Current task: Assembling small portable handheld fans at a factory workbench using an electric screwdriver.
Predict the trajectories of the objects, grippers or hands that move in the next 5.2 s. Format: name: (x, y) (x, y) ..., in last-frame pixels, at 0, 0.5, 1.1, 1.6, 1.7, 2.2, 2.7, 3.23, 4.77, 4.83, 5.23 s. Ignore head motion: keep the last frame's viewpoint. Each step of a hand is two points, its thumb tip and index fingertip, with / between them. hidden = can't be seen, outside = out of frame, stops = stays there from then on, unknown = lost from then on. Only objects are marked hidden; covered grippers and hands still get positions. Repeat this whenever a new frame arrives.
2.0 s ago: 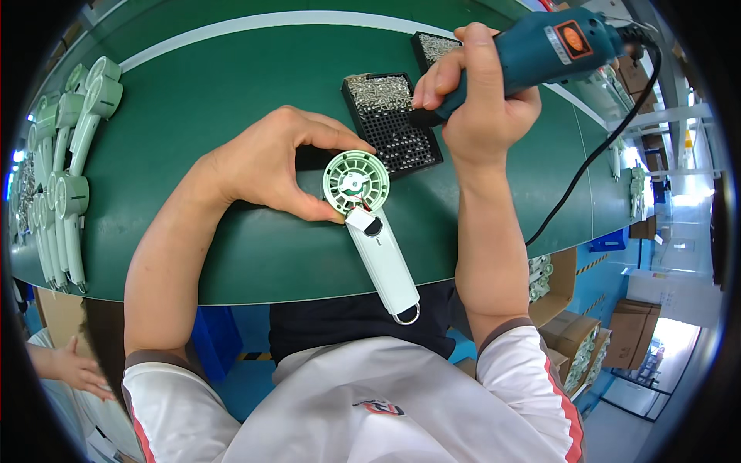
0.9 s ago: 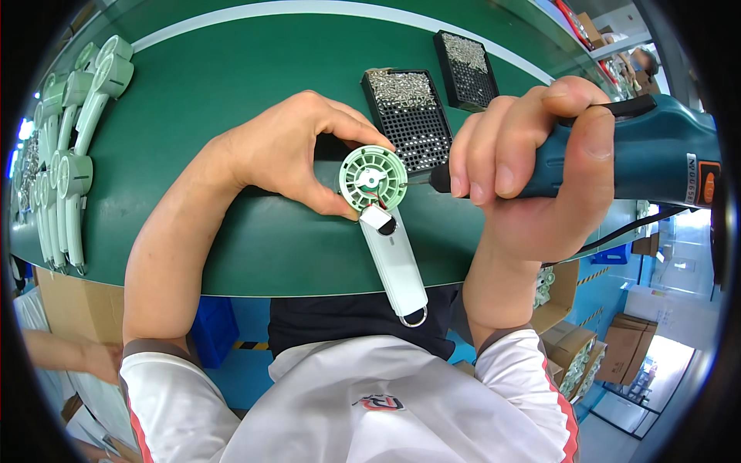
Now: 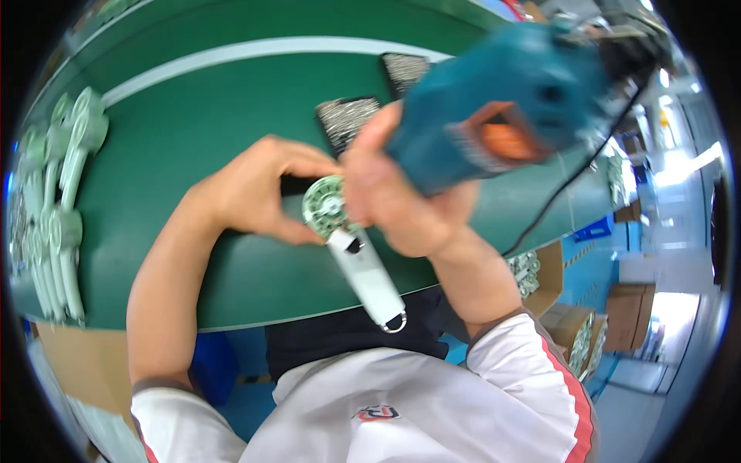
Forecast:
teal electric screwdriver: (475, 116) (570, 115) (483, 150) (495, 166) stops
mint green handheld fan: (351, 248) (347, 247) (356, 228) (417, 210) (442, 220) (520, 218) (554, 198) (578, 146) hidden hidden hidden
mint green handheld fan: (65, 257) (65, 257) (65, 257) (65, 257) (65, 257) (65, 257) (65, 257) (65, 257) (65, 257) (65, 257) (65, 239)
left hand: (310, 240)/(341, 183) (311, 232)/(337, 179) (316, 214)/(335, 162) (366, 186)/(369, 150) (381, 184)/(380, 149) (482, 245)/(483, 145) (484, 239)/(501, 176) (456, 252)/(467, 233) (67, 204)/(57, 207) (65, 248)/(58, 252) (80, 245)/(67, 255)
right hand: (366, 155)/(364, 142) (510, 96)/(475, 91) (476, 169)/(498, 159) (525, 232)/(518, 186) (526, 264)/(525, 209) (557, 257)/(557, 222) (555, 236)/(571, 216) (575, 158)/(582, 161) unknown

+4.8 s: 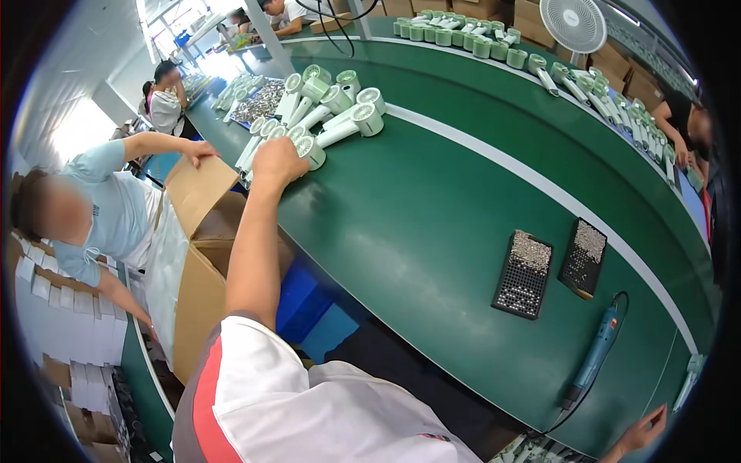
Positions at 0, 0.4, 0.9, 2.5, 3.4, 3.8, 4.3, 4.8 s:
teal electric screwdriver: (596, 353) (596, 353) (596, 353) (611, 287) (601, 276) (599, 274) (598, 293) (529, 299)
mint green handheld fan: (299, 156) (301, 154) (469, 235) (488, 262) (486, 262) (485, 262) (489, 264) (491, 266)
left hand: (299, 158)/(289, 154) (308, 168)/(292, 162) (485, 242)/(463, 222) (484, 256)/(515, 217) unknown
right hand: (661, 409)/(667, 405) (646, 407)/(653, 398) (533, 335)/(549, 325) (624, 251)/(607, 238) (603, 241)/(589, 239) (604, 239)/(591, 236) (628, 276)/(607, 240) (566, 306)/(520, 256)

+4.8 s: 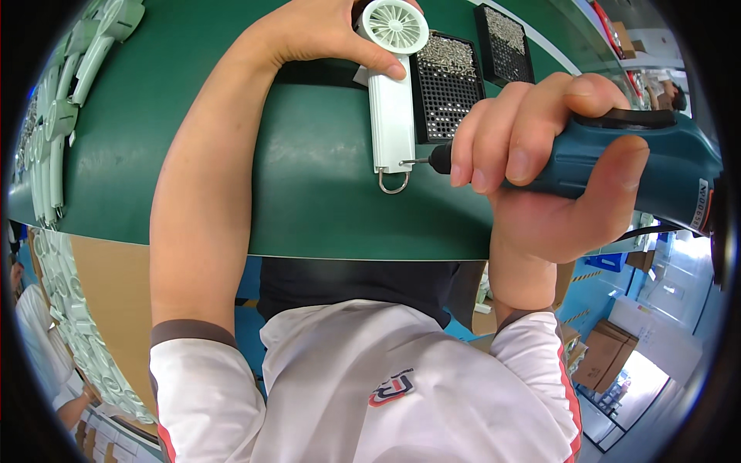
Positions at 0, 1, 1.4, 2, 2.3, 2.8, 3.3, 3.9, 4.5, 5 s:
teal electric screwdriver: (585, 160) (585, 182) (616, 161) (575, 139) (568, 129) (571, 156) stops
mint green handheld fan: (390, 93) (390, 86) (382, 91) (390, 87) (379, 84) (349, 118) (369, 146) (379, 166) (383, 165) (366, 170)
left hand: (399, 73)/(415, 19) (396, 70)/(410, 17) (384, 78)/(407, 24) (393, 77)/(410, 24) (395, 64)/(386, 19) (390, 103)/(325, 68) (315, 142)/(386, 69) (350, 143)/(402, 70) (338, 137)/(397, 75) (328, 140)/(400, 67)
right hand: (659, 179)/(583, 76) (571, 175)/(490, 116) (531, 154)/(492, 100) (559, 139)/(573, 149) (557, 141)/(575, 127) (352, 196)/(396, 138) (385, 213)/(389, 193) (362, 115)/(368, 55) (378, 137)/(375, 81) (369, 124)/(404, 99)

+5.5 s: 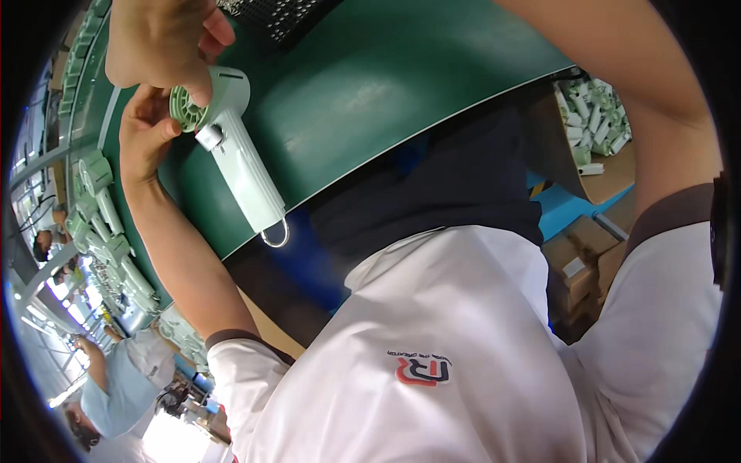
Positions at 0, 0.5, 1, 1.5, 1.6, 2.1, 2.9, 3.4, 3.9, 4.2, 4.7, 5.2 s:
mint green handheld fan: (232, 148) (231, 151) (247, 137) (251, 132) (251, 130) (269, 116) (291, 94) (290, 95) (286, 95) (285, 95) (288, 94) (291, 91)
left hand: (175, 121)/(185, 68) (172, 132)/(176, 70) (207, 139)/(198, 49) (222, 138)/(202, 14) (225, 141)/(207, 18) (241, 121)/(237, 38) (265, 101)/(253, 23) (265, 108)/(252, 25) (262, 103)/(250, 24) (262, 103)/(249, 23) (263, 100)/(252, 22) (267, 100)/(253, 22)
right hand: (332, 39)/(334, 10) (292, 72)/(284, 48) (234, 79)/(214, 62) outside outside outside unknown

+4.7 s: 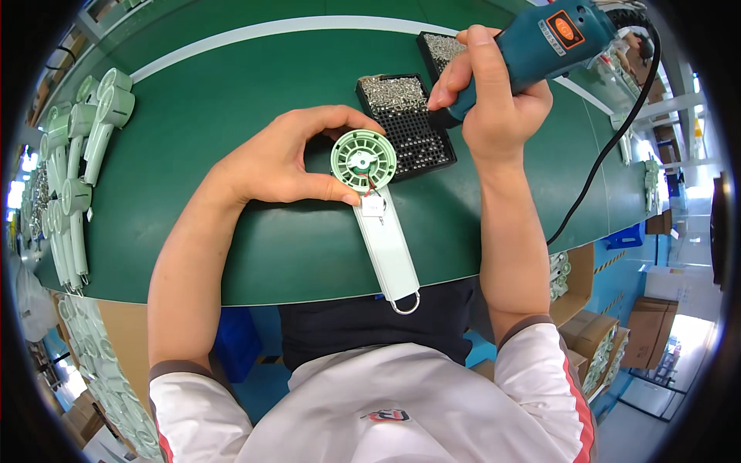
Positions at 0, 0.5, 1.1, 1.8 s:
teal electric screwdriver: (521, 64) (529, 61) (509, 66) (477, 51)
right hand: (475, 33)/(461, 36) (497, 28)/(477, 28) (548, 15)/outside (441, 10)/(387, 16)

